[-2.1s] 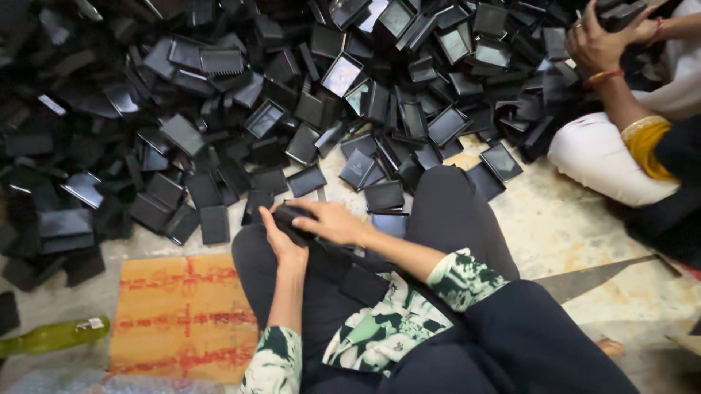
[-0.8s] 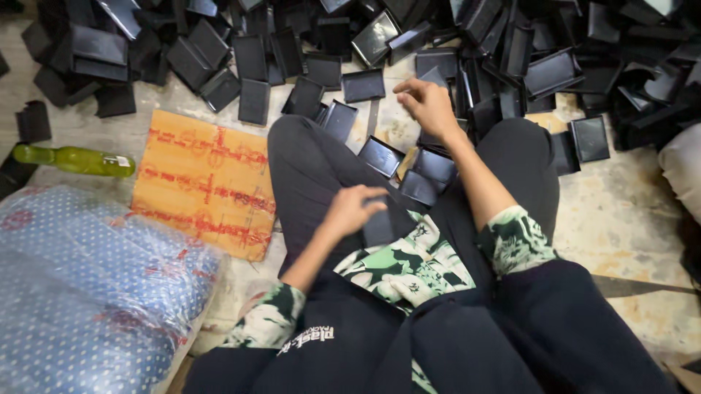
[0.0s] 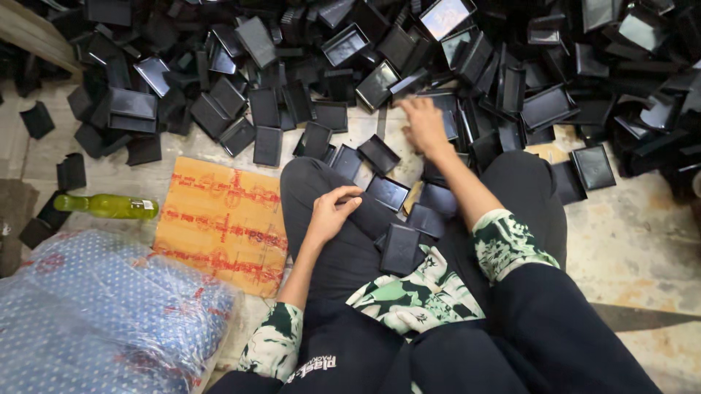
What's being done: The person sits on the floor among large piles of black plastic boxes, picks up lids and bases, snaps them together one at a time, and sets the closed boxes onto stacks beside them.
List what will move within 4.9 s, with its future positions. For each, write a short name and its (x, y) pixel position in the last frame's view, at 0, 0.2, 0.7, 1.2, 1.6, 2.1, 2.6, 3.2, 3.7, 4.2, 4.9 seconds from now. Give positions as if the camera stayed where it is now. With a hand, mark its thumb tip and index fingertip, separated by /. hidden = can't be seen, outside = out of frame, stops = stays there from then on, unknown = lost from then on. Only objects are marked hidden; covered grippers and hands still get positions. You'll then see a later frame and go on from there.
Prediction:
black plastic box with ribbed side: (400, 248) (400, 248) (400, 248) (400, 248) (400, 248) (400, 248) (400, 248) (400, 248) (410, 247) (399, 229) (340, 224)
black plastic box base: hidden hidden hidden (338, 176) (342, 176) (342, 175) (339, 164) (350, 156) (400, 152) (401, 177) (343, 186)
left hand: (358, 201)/(359, 191) (357, 201)/(359, 193) (344, 192)/(347, 179) (308, 156)/(322, 137) (313, 152)/(338, 141) (317, 153)/(339, 148) (322, 155)/(338, 149) (333, 159)/(335, 153) (419, 248)/(403, 220) (402, 216)/(398, 202) (338, 188)/(315, 165)
right hand: (403, 131)/(393, 109) (405, 118)/(391, 88) (383, 89)/(385, 87) (367, 161)/(367, 137) (370, 140)/(368, 125) (350, 165)/(354, 133) (341, 176)/(341, 147) (365, 163)/(371, 145) (403, 128)/(404, 124) (393, 150)/(392, 150) (369, 157)/(360, 146)

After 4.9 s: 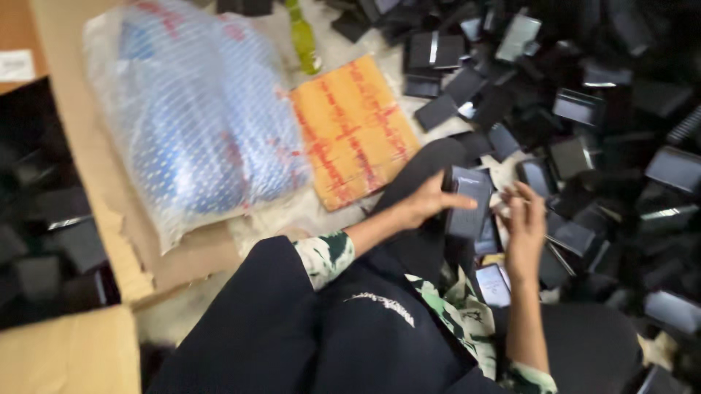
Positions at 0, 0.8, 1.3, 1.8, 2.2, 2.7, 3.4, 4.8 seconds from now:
black plastic box base: hidden hidden hidden hidden hidden (517, 158) (470, 162) (487, 182)
black plastic box lid: hidden hidden hidden hidden hidden hidden (523, 190) (498, 200)
left hand: (469, 198)/(463, 165) (91, 145)/(76, 136) (363, 122)/(364, 110) (482, 170)/(481, 163) (486, 179)/(476, 177) (490, 176)/(486, 166) (459, 151)/(468, 145) (478, 164)/(479, 159)
right hand: (514, 202)/(513, 188) (518, 228)/(515, 219) (497, 237)/(499, 225) (489, 219)/(489, 210) (482, 147)/(484, 124) (510, 202)/(521, 192) (514, 206)/(522, 185) (493, 200)/(504, 191)

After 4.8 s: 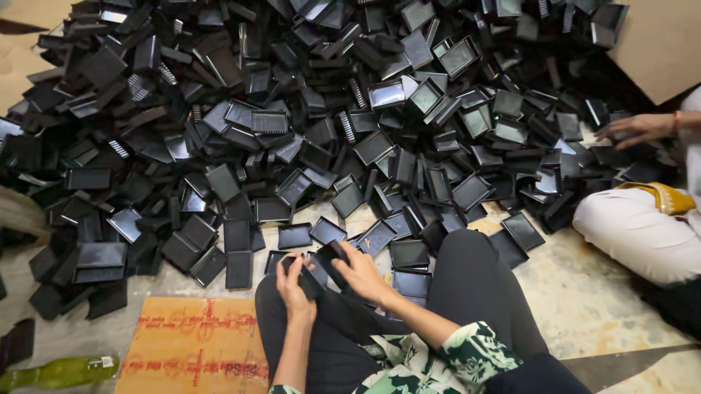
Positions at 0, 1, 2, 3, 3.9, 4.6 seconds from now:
black plastic box base: (305, 279) (325, 287) (309, 276) outside stops
black plastic box base: hidden hidden hidden hidden (294, 293) (314, 288)
left hand: (299, 260)/(297, 256) (305, 261)/(314, 254) (284, 282)/(289, 271) (251, 319)/(248, 312) (293, 286)/(294, 268) (288, 265)/(310, 257)
right hand: (331, 269)/(331, 253) (318, 270)/(318, 250) (319, 280)/(320, 260) (378, 245)/(379, 242) (329, 276)/(315, 266) (327, 265)/(327, 252)

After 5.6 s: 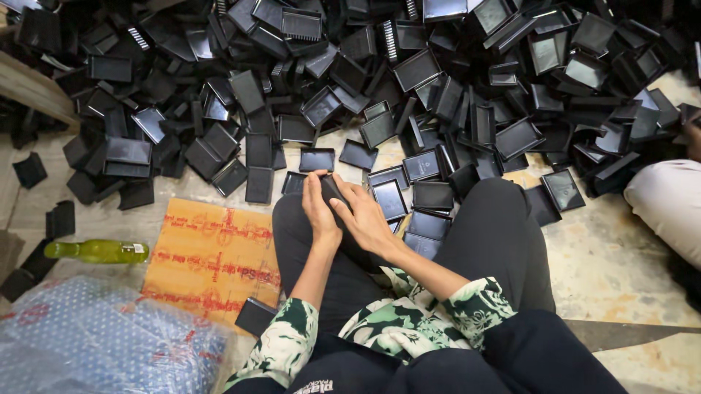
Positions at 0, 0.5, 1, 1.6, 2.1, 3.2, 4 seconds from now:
black plastic box base: (332, 195) (324, 199) (331, 198) (265, 306) stops
black plastic box base: (389, 200) (389, 200) (389, 200) (375, 185) (338, 199) (345, 237) (338, 206)
black plastic box lid: hidden hidden (386, 179) (386, 179) (386, 179) (357, 199) hidden
left hand: (311, 178)/(326, 176) (302, 185)/(306, 175) (313, 202)/(313, 192) (253, 280)/(249, 275) (314, 199)/(314, 183) (337, 206)/(347, 193) (309, 189)/(333, 187)
right hand: (335, 203)/(338, 174) (329, 221)/(327, 185) (343, 206)/(345, 197) (368, 190)/(370, 171) (346, 195)/(344, 174) (357, 192)/(358, 175) (335, 217)/(336, 187)

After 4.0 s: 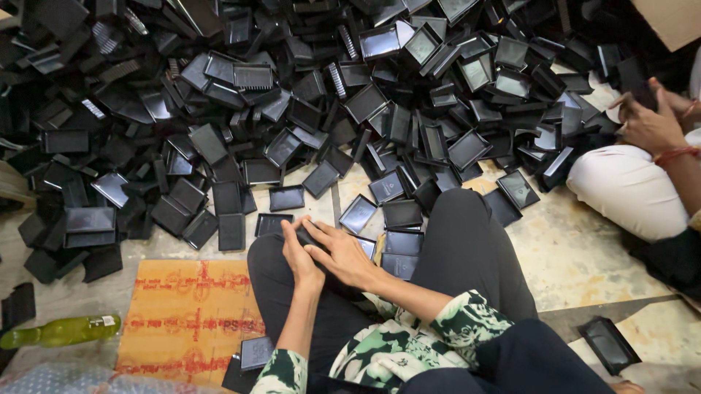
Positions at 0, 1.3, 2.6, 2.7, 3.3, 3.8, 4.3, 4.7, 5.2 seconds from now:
black plastic box base: (311, 240) (230, 333) (221, 333) stops
black plastic box base: (273, 225) (273, 225) (267, 257) (268, 254) (303, 246) (297, 241) (302, 235) (287, 230) (305, 226)
black plastic box lid: (287, 198) (287, 198) (290, 202) (296, 201) (320, 223) (305, 233) hidden hidden hidden
left hand: (282, 228)/(306, 221) (217, 330)/(213, 328) (251, 251)/(258, 234) (246, 250)/(258, 233) (278, 228)/(297, 221) (269, 225)/(292, 215) (275, 226)/(297, 216) (265, 231)/(276, 218) (294, 235)/(290, 223)
right hand: (310, 251)/(308, 221) (336, 236)/(332, 231) (299, 216)/(299, 206) (303, 215)/(307, 208) (322, 220)/(329, 205) (311, 241)/(312, 220) (306, 247)/(307, 224) (318, 243)/(309, 222) (325, 231)/(326, 215)

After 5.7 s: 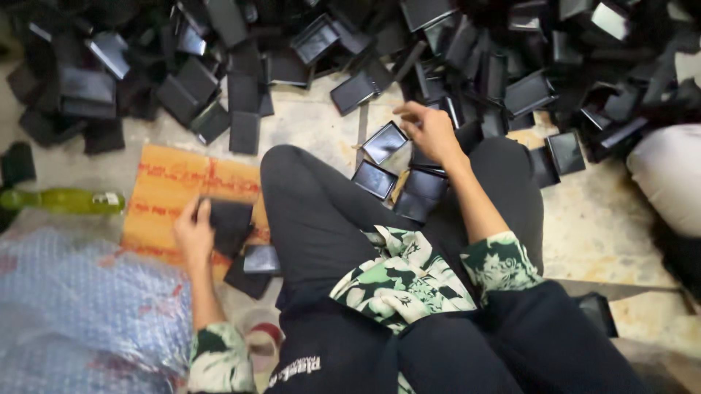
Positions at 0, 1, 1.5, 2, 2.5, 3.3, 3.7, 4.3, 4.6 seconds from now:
black plastic box base: (229, 222) (246, 209) stops
glossy black plastic box base: (384, 142) (312, 170) (321, 164) (323, 164) (325, 163) (327, 163) (323, 161) (347, 164) (344, 154)
black plastic box lid: (354, 92) (354, 92) (346, 108) hidden hidden hidden hidden hidden hidden
black plastic box lid: hidden hidden hidden hidden hidden hidden (394, 83) (367, 159) (359, 147)
left hand: (211, 202)/(204, 195) (283, 153)/(311, 132) (284, 138)/(327, 127) (288, 135)/(332, 127) (291, 134)/(334, 126) (293, 134)/(336, 126) (292, 132)/(332, 125) (322, 142)/(351, 134) (317, 137)/(343, 125)
right hand: (399, 129)/(393, 114) (337, 131)/(335, 129) (373, 99)/(359, 82) (386, 47)/(382, 20) (373, 130)/(361, 129) (386, 116)/(372, 110) (403, 94)/(399, 81) (356, 166)/(369, 131) (355, 163)/(362, 129)

